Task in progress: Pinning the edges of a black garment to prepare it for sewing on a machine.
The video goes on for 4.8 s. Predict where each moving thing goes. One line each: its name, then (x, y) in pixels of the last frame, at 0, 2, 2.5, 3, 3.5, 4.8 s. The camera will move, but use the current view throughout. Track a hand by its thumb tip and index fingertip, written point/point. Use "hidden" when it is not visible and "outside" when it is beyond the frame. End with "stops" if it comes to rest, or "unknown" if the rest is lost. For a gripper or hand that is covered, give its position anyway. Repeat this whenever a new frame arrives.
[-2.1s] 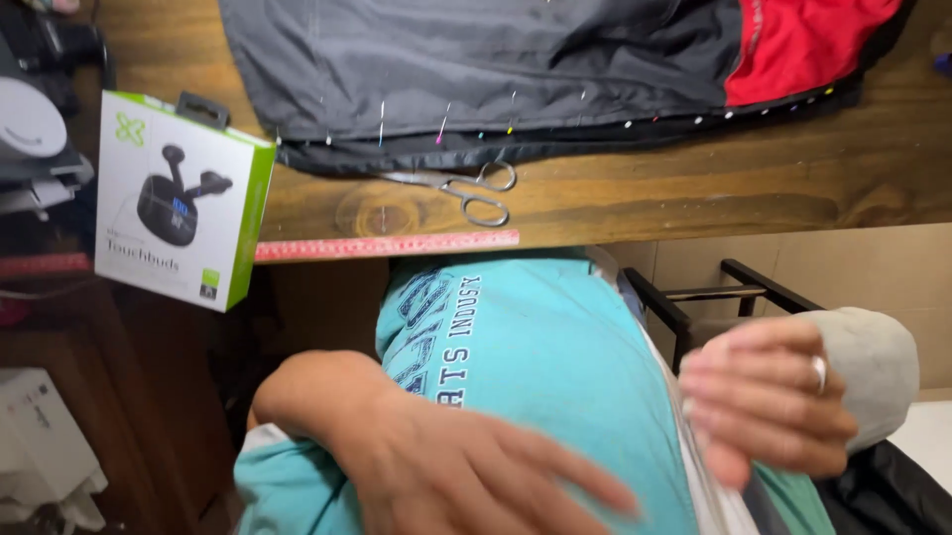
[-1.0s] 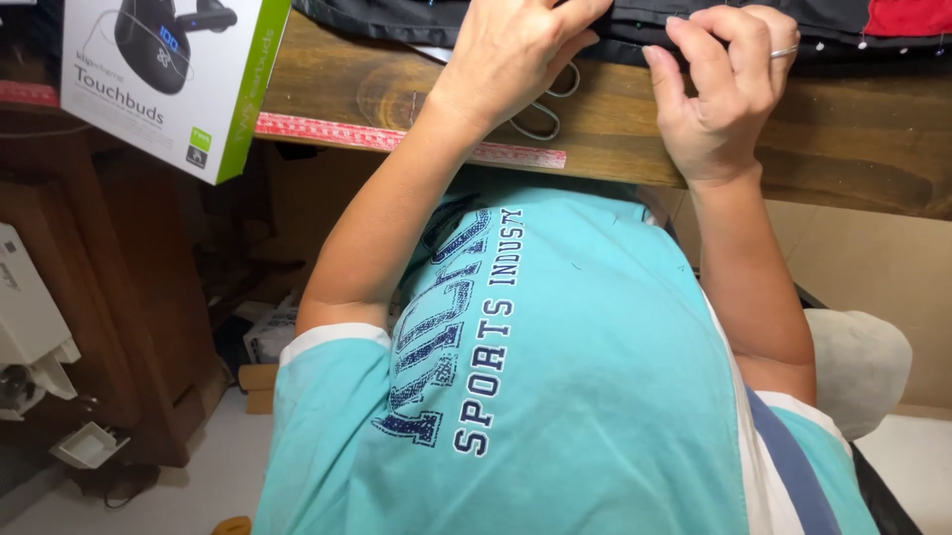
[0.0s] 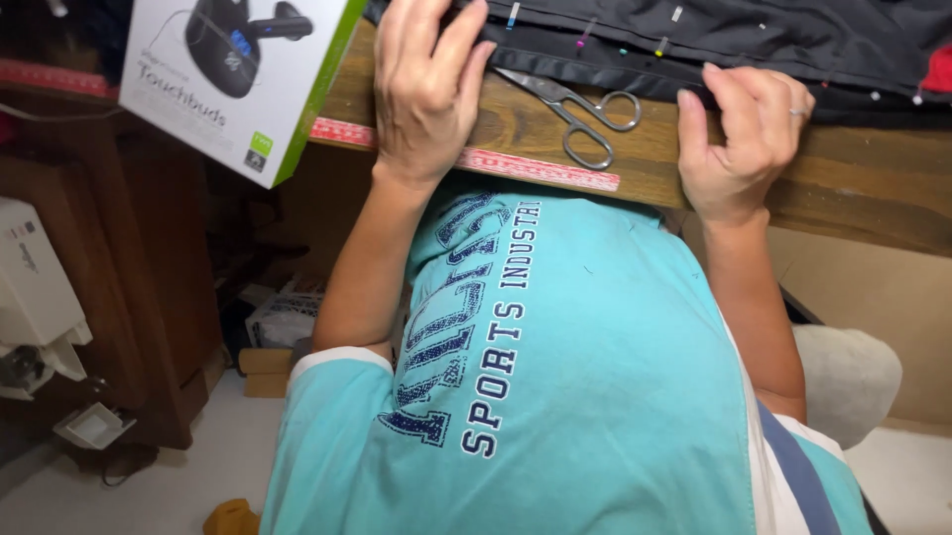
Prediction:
black garment with red panel: (669, 42) (623, 17) outside outside outside outside
right hand: (689, 86)/(709, 72) (608, 79)/(579, 32) (546, 65)/(529, 14) (423, 40)/outside (417, 33)/(415, 21) outside

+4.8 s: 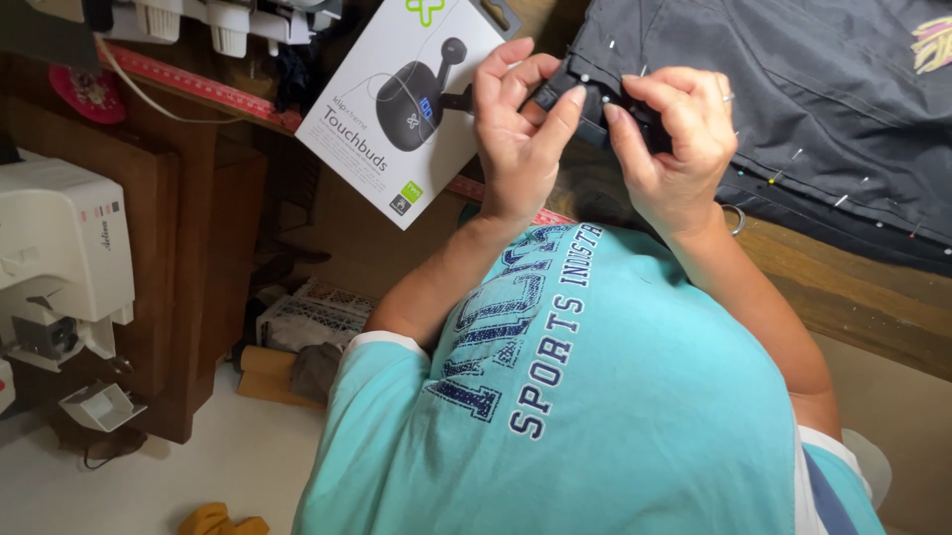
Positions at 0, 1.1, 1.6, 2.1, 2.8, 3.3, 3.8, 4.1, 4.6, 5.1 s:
black garment with red panel: (788, 111) (776, 121) (723, 109) (807, 116) (792, 112) (831, 111) (859, 115) (899, 114) (840, 115) (782, 102)
left hand: (576, 97)/(530, 48) (542, 65)/(578, 65) outside outside outside outside outside outside outside outside
right hand: (615, 101)/(630, 85) (928, 282)/outside unknown

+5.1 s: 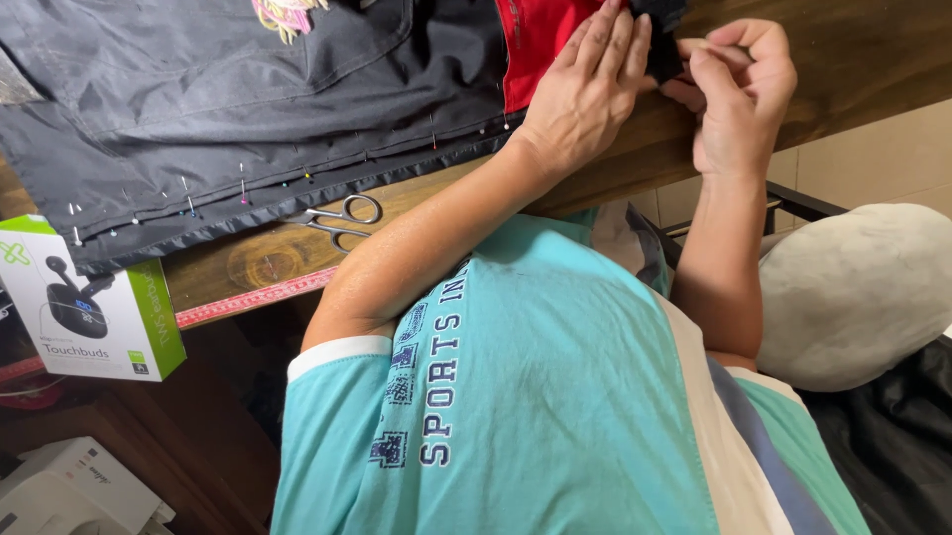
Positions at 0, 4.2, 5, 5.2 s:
black garment with red panel: (305, 104) (250, 95) (176, 147) (165, 153)
left hand: (654, 78)/(645, 19) (65, 110)/(67, 143) (83, 169)/(97, 164) (47, 176)/(94, 180)

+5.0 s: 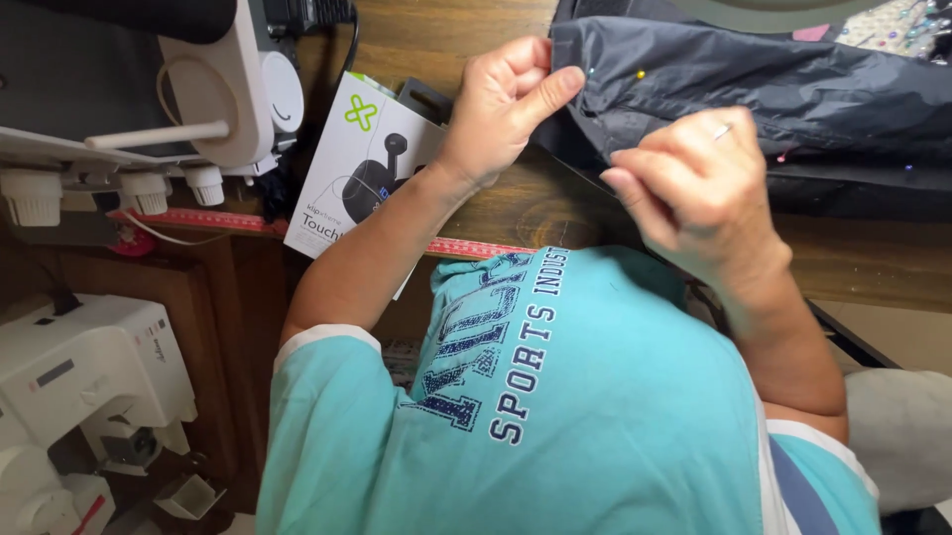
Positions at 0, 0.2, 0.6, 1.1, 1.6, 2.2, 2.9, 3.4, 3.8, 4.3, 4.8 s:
black garment with red panel: (773, 111) (763, 112) (762, 120) (766, 137) (791, 141) (753, 127) (711, 123) (729, 139) (742, 139) (731, 134) (713, 133)
teal-headed sewing pin: (592, 70) (592, 70) (592, 70) (584, 105) hidden hidden hidden hidden hidden hidden hidden
left hand: (576, 74)/(575, 73) (562, 69)/(568, 88) (486, 140)/(491, 156) (554, 142)/(548, 118) (552, 142)/(559, 121) (547, 138)/(572, 136) (533, 161)/(567, 151) (538, 161)/(570, 153) (535, 165)/(574, 159) (544, 165)/(580, 187) (541, 156)/(581, 165)
right hand: (605, 166)/(622, 163) (606, 144)/(617, 155) (608, 156)/(609, 156) (588, 112)/(598, 114) (636, 67)/(633, 83) (632, 126)/(643, 99) outside unknown

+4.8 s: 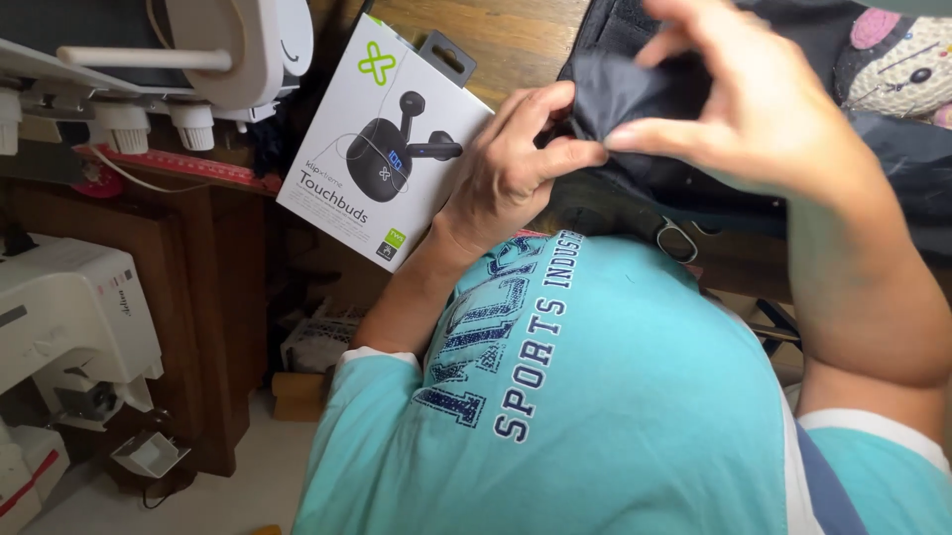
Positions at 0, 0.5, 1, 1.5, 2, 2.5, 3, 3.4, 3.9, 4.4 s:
black garment with red panel: (744, 126) (732, 134) (783, 126) (782, 131) (778, 136) (787, 140) (772, 123) (768, 130) (734, 142) (766, 138)
left hand: (556, 132)/(600, 146) (555, 131)/(594, 148) (577, 142)/(596, 156) (585, 158)/(572, 113) (585, 157)/(577, 133) (579, 163)/(582, 130) (626, 177)/(560, 119) (574, 154)/(546, 161) (564, 160)/(545, 169) (566, 167)/(543, 172)
right hand: (628, 137)/(659, 20) (671, 118)/(670, 95) (597, 116)/(615, 105) (592, 129)/(605, 124) (590, 133)/(603, 131) (598, 149)/(615, 140) (592, 128)/(605, 121) (598, 122)/(610, 113) (630, 128)/(636, 113) (574, 143)/(618, 128)

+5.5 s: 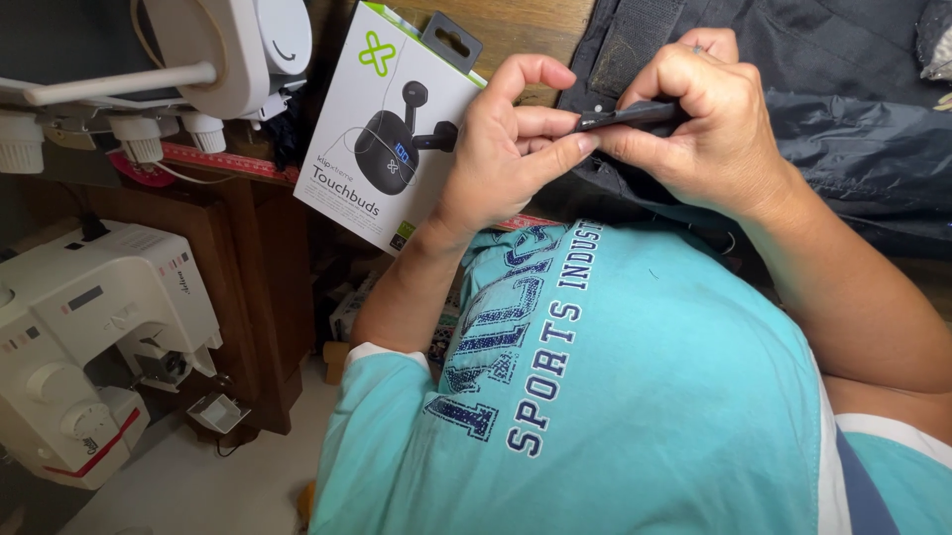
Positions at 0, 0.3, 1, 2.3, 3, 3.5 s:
black garment with red panel: (811, 126) (810, 129) (771, 117) (767, 126) (813, 124) (787, 118)
left hand: (594, 137)/(568, 92) (592, 134)/(569, 95) (589, 132)/(587, 136) (608, 144)/(600, 121) (594, 130)/(564, 151) (605, 120)/(540, 143)
right hand: (584, 137)/(636, 125) (588, 138)/(638, 121) (627, 164)/(650, 125) (634, 154)/(651, 104) unknown

